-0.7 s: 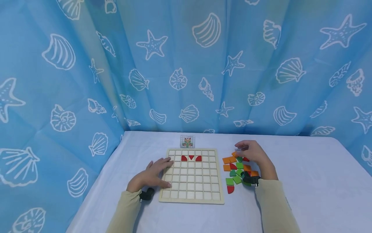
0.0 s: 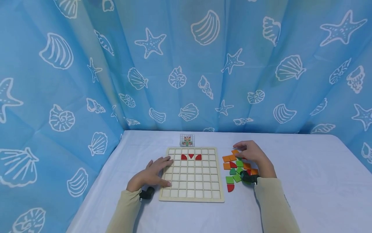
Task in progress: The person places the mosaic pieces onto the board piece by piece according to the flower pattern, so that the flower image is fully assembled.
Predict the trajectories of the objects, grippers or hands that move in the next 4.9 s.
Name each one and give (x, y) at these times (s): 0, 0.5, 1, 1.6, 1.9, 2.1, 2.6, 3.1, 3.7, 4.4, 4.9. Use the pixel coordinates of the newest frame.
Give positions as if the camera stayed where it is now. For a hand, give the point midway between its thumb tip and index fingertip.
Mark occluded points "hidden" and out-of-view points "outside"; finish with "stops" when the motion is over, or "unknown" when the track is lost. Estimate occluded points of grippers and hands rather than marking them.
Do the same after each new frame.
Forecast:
orange square mosaic tile: (235, 152) (236, 150) (236, 150) (236, 149) (238, 150) (238, 150) (240, 145) (235, 138) (214, 133) (197, 142) (189, 151)
right hand: (235, 149) (236, 148) (237, 148) (236, 148) (236, 148) (235, 149) (238, 143) (235, 136) (214, 130) (197, 139) (192, 148)

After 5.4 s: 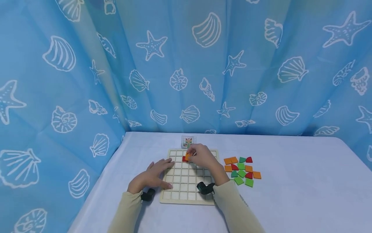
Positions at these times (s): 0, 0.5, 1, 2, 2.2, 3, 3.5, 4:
orange square mosaic tile: (188, 157) (187, 159) (186, 163) stops
right hand: (191, 155) (190, 157) (189, 160) (187, 162) (187, 162) (188, 152) (209, 145) (229, 144)

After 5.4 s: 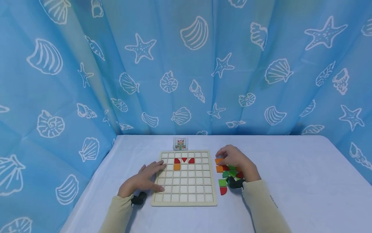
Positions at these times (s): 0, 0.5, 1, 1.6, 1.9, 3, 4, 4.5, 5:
orange square mosaic tile: (219, 161) (219, 159) (219, 158) (220, 145) (219, 146) (213, 148) (190, 156) (183, 159) (184, 164)
right hand: (218, 158) (218, 157) (219, 157) (219, 143) (219, 143) (214, 145) (192, 154) (186, 156) (187, 161)

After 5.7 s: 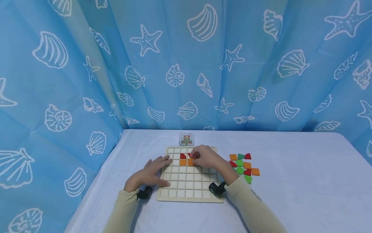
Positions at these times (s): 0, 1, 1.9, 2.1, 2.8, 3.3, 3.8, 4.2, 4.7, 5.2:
right hand: (194, 159) (193, 160) (193, 159) (193, 158) (212, 143) (218, 142) (222, 149) (222, 157) (223, 162) (224, 164)

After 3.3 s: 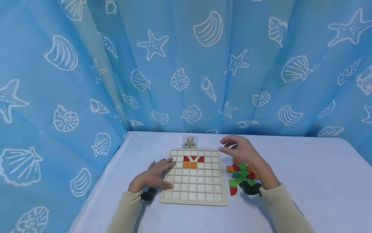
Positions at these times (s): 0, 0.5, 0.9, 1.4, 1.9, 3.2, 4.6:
orange square mosaic tile: (230, 169) (230, 169) (230, 169) (230, 169) (229, 169) (229, 158) (209, 147)
right hand: (221, 145) (225, 152) (226, 160) (226, 165) (227, 167) (227, 157) (210, 146)

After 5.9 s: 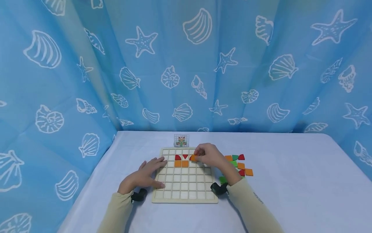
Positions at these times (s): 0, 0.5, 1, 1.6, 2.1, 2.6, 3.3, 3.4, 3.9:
right hand: (198, 156) (197, 158) (195, 159) (195, 160) (194, 160) (206, 148) (224, 149) (225, 150) (226, 154)

